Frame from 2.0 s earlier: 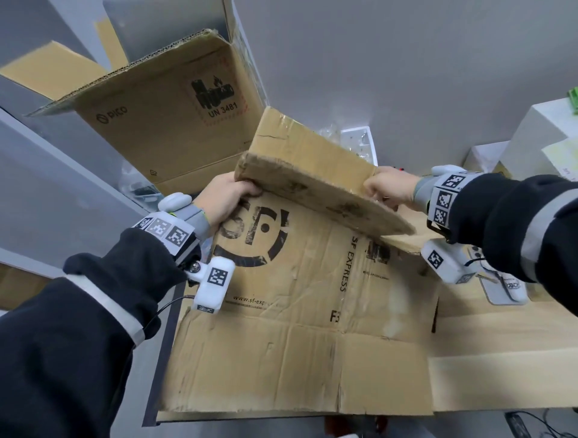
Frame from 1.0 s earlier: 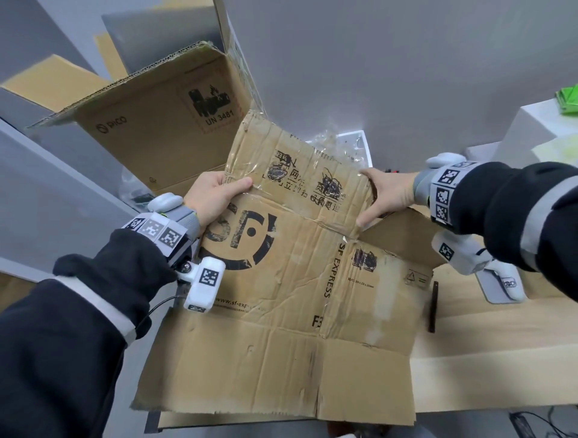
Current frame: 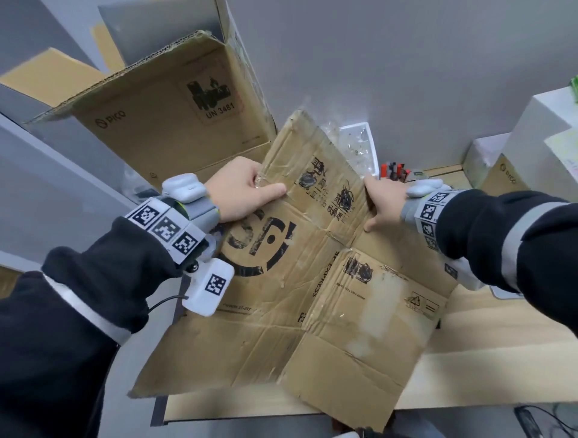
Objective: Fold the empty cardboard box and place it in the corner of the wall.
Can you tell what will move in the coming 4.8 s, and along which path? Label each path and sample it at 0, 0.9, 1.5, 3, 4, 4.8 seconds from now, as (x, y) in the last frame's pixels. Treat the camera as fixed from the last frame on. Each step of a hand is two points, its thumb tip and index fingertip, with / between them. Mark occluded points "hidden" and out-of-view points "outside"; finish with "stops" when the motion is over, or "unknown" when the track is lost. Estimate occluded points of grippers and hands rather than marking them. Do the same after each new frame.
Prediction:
flattened brown SF Express cardboard box: (303, 284) (335, 312) (349, 343) (328, 338) (304, 280) (234, 351)
left hand: (286, 183)/(267, 198) (340, 235)/(319, 239) (323, 289)/(309, 272) (308, 293)/(307, 288) (263, 267)/(264, 256) (186, 322)/(195, 309)
right hand: (360, 230)/(369, 199) (365, 200)/(364, 221) (386, 248)/(373, 235) (374, 254)/(380, 252) (359, 217)/(349, 212) (273, 254)/(266, 251)

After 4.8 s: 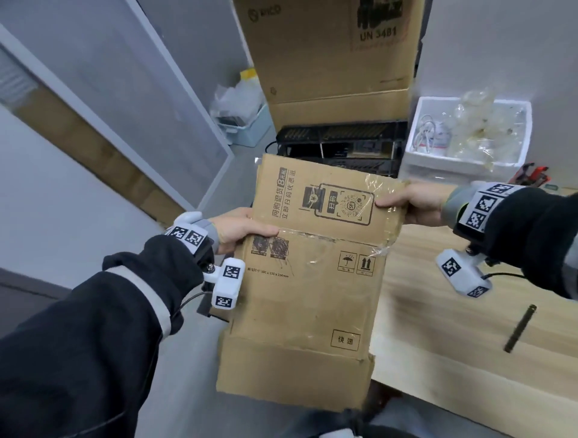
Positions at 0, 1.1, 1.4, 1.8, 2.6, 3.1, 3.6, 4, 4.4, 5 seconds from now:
flattened brown SF Express cardboard box: (309, 280) (235, 341) (193, 344) (141, 348) outside outside outside outside outside outside
left hand: (277, 235)/(285, 228) (177, 308)/(170, 317) (124, 292)/(149, 279) (93, 328)/(92, 308) outside outside outside outside outside outside
right hand: (378, 207)/(370, 201) (275, 269)/(268, 256) (231, 282)/(229, 271) (161, 295)/(149, 261) outside outside outside outside outside outside

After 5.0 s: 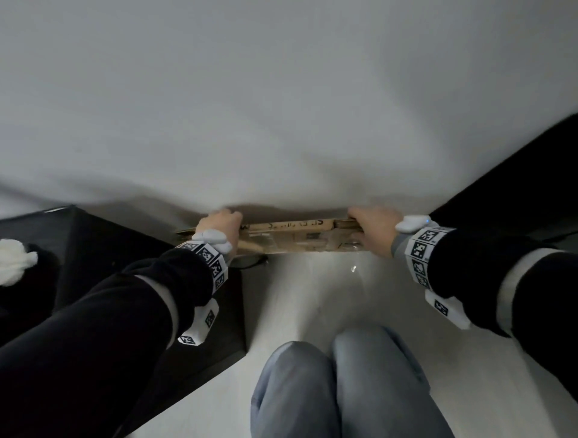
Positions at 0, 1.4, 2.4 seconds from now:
flattened brown SF Express cardboard box: (291, 236) (284, 248) (279, 252)
left hand: (225, 242)/(235, 232) (225, 264)/(231, 253) (227, 255)/(234, 260)
right hand: (352, 235)/(352, 222) (332, 241)/(334, 232) (317, 241)/(320, 233)

